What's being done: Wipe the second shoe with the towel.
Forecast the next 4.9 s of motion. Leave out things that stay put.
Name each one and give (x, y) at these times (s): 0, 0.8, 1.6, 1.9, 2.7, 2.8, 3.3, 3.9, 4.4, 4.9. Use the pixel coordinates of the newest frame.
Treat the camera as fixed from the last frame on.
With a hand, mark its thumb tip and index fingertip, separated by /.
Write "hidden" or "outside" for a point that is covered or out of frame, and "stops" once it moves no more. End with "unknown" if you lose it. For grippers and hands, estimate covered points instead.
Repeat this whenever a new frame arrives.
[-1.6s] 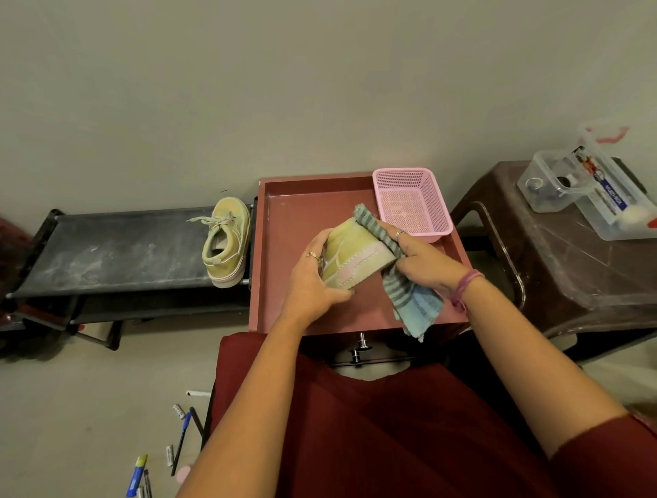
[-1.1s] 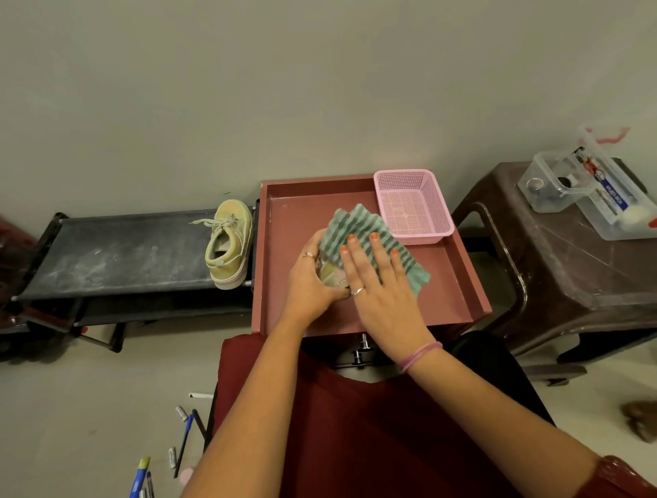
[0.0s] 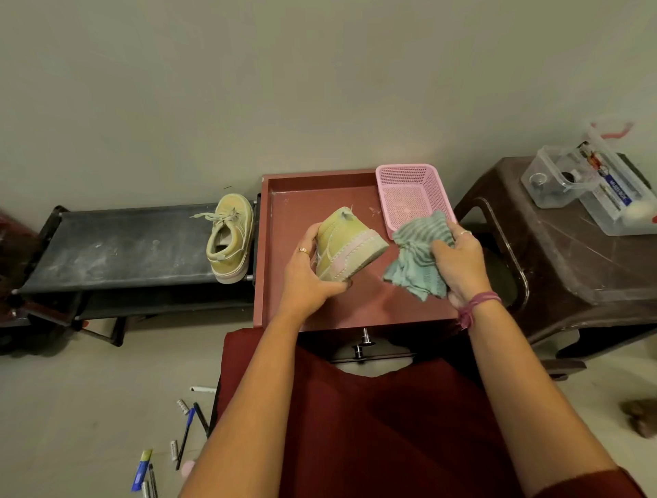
yellow lace-up sneaker: (347, 246) (350, 255) (348, 257) (353, 245) (349, 253) (355, 253) (369, 243) (357, 253) (356, 257) (344, 263)
green striped towel: (419, 255) (363, 223) (361, 220) (389, 256) (386, 267) (380, 242) (396, 240) (366, 222) (395, 282) (385, 279)
left hand: (351, 287)/(332, 231) (362, 288)/(341, 231) (362, 290)/(344, 235) (359, 286)/(339, 231) (354, 298)/(337, 238) (360, 299)/(337, 235) (391, 277)/(350, 207) (382, 271)/(359, 215) (366, 295)/(342, 229) (349, 302)/(330, 238)
right hand: (433, 244)/(429, 223) (393, 271)/(365, 222) (390, 258)/(366, 220) (388, 268)/(370, 221) (389, 277)/(366, 225) (392, 272)/(369, 217) (397, 269)/(382, 214) (385, 268)/(371, 228) (398, 292)/(377, 238) (389, 283)/(354, 238)

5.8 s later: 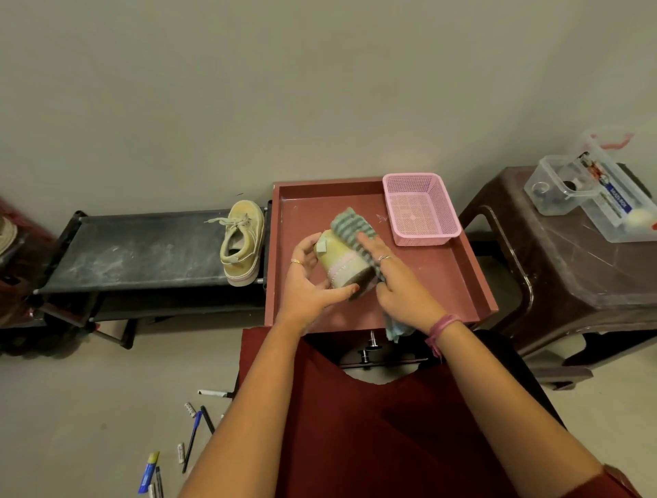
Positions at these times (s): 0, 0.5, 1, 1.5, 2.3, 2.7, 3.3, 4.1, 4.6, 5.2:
yellow lace-up sneaker: (343, 262) (336, 269) (333, 275) (342, 273) (336, 278) (334, 277) (336, 274) (331, 270) (327, 270) (323, 271)
green striped towel: (365, 249) (365, 251) (342, 254) (375, 240) (342, 255) (342, 255) (334, 264) (372, 243) (366, 242) (360, 252)
left hand: (355, 294)/(328, 242) (348, 302)/(312, 252) (342, 314)/(314, 270) (345, 317)/(317, 274) (345, 322)/(319, 277) (344, 311)/(318, 269) (341, 313)/(315, 271) (339, 308)/(305, 271) (337, 304)/(301, 271) (338, 302)/(301, 272)
right hand: (381, 280)/(362, 231) (391, 293)/(363, 247) (366, 301)/(332, 259) (398, 257)/(380, 235) (363, 300)/(330, 259) (346, 308)/(323, 269) (360, 300)/(331, 274) (382, 284)/(367, 245) (384, 267)/(367, 240) (377, 288)/(351, 251)

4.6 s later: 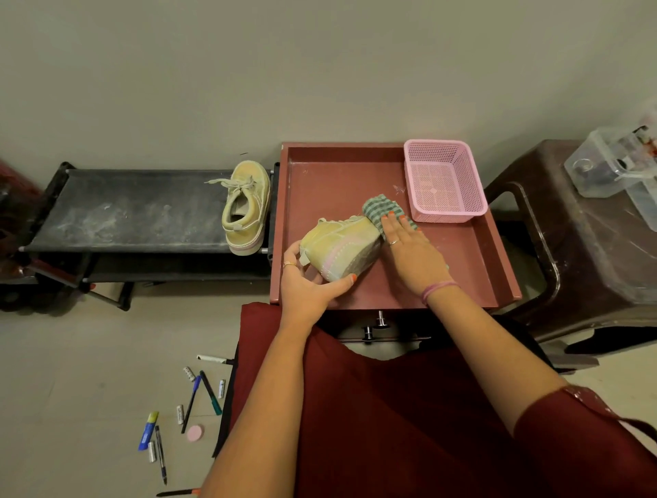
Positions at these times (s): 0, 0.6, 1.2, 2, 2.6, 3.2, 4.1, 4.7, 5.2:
yellow lace-up sneaker: (342, 245) (337, 246) (339, 246) (341, 247) (349, 254) (356, 256) (377, 269) (372, 272) (374, 275)
green striped towel: (386, 216) (380, 227) (379, 267) (383, 263) (361, 239) (395, 214) (409, 258) (395, 237) (384, 236)
left hand: (351, 283)/(312, 245) (353, 282)/(312, 246) (353, 280)/(313, 244) (360, 284)/(317, 246) (362, 295)/(329, 250) (355, 307)/(333, 257) (371, 331)/(368, 285) (380, 315)/(358, 274) (379, 311)/(360, 275)
right hand: (404, 245)/(387, 213) (395, 268)/(369, 226) (389, 269)/(358, 230) (399, 276)/(366, 234) (377, 282)/(338, 243) (395, 244)/(379, 209) (414, 280)/(395, 239) (399, 254)/(375, 233) (397, 247)/(363, 233)

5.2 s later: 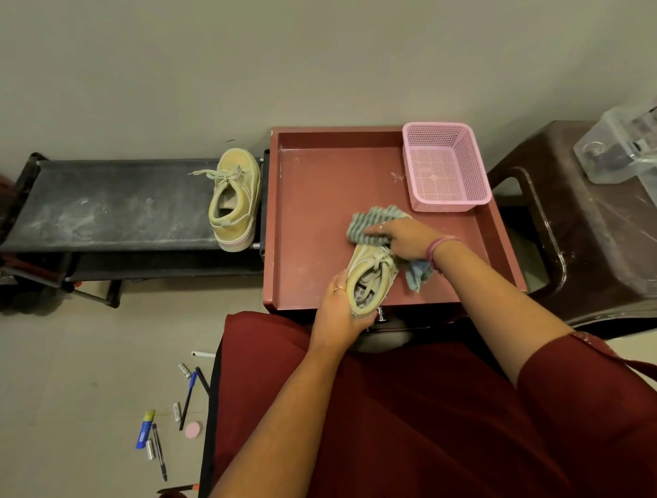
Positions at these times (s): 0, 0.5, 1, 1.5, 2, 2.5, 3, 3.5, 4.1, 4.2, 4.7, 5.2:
yellow lace-up sneaker: (373, 271) (372, 269) (374, 268) (377, 260) (377, 259) (377, 258) (376, 258) (377, 260) (336, 265) (306, 253) (145, 194) (167, 186)
green striped towel: (383, 229) (383, 224) (377, 231) (403, 224) (398, 282) (411, 251) (408, 331) (436, 311) (439, 293) (428, 288) (384, 250) (389, 249)
left hand: (379, 309)/(359, 271) (380, 310)/(356, 271) (380, 307)/(357, 270) (379, 307)/(357, 274) (380, 309)/(358, 273) (382, 310)/(358, 273) (381, 310)/(358, 275) (381, 298)/(364, 276) (333, 293)/(307, 288) (307, 287)/(279, 281) (150, 221)/(116, 220) (173, 201)/(150, 199)
right hand: (397, 241)/(361, 226) (386, 250)/(352, 241) (389, 247)/(351, 240) (413, 254)/(397, 217) (390, 299)/(403, 250) (412, 268)/(412, 225) (414, 335)/(392, 286) (445, 323)/(440, 275) (447, 306)/(440, 253) (436, 300)/(428, 248) (388, 261)/(388, 220) (391, 257)/(385, 222)

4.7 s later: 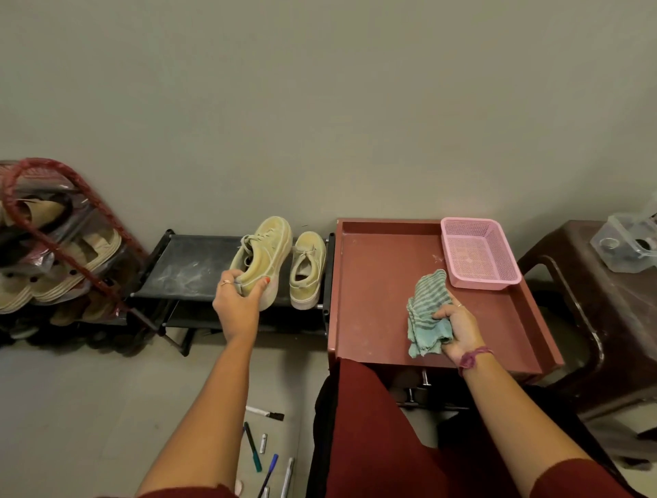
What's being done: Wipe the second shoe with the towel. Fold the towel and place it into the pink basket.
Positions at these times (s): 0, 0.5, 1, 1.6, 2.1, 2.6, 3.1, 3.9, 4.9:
yellow lace-up sneaker: (262, 260) (264, 257) (275, 264) stops
green striped towel: (429, 313) (433, 314) (433, 317) (433, 311) (458, 317) (475, 339) (484, 339) (496, 342) (507, 312)
left hand: (266, 277)/(246, 275) (269, 267)/(254, 264) (285, 282)/(271, 282) (286, 289)/(266, 275) (443, 311)/(455, 315) (469, 332)/(457, 302) (486, 335)/(451, 281) (491, 343)/(485, 289) (455, 324)/(484, 276)
right hand: (432, 322)/(431, 290) (435, 320)/(429, 292) (436, 321)/(431, 295) (438, 307)/(432, 292) (464, 304)/(452, 288) (490, 311)/(487, 282) (493, 308)/(483, 297) (486, 299)/(486, 276) (554, 265)/(550, 255)

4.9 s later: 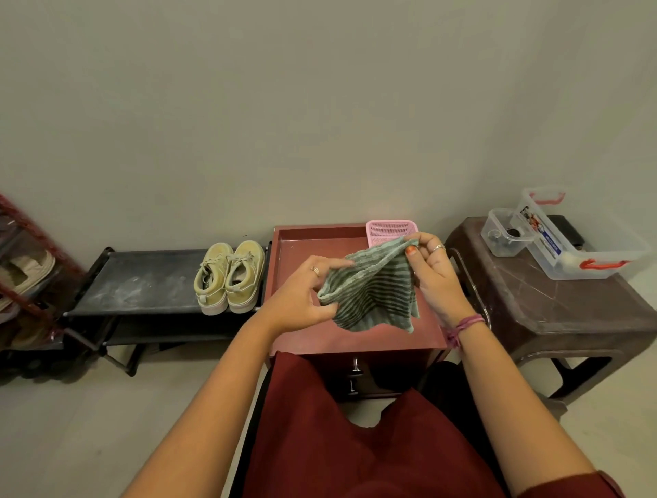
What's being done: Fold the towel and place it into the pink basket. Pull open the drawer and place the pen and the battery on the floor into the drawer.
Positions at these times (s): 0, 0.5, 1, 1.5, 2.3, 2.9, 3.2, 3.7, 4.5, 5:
green striped towel: (375, 289) (380, 290) (374, 291) (370, 271) (393, 250) (397, 259) (406, 244) stops
left hand: (338, 303)/(355, 261) (340, 287)/(323, 286) (337, 290)/(371, 278) (358, 277)/(365, 252) (365, 232)/(389, 215) (372, 238)/(367, 232) (390, 228)/(389, 222) (391, 243)/(395, 231) (383, 234)/(387, 233) (339, 261)/(348, 255)
right hand: (408, 248)/(402, 240) (420, 242)/(413, 234) (410, 244)/(406, 232) (371, 262)/(376, 245) (392, 273)/(381, 262) (396, 273)/(407, 266) (409, 258)/(420, 253) (404, 254)/(409, 255) (398, 259)/(403, 265) (419, 269)/(419, 286)

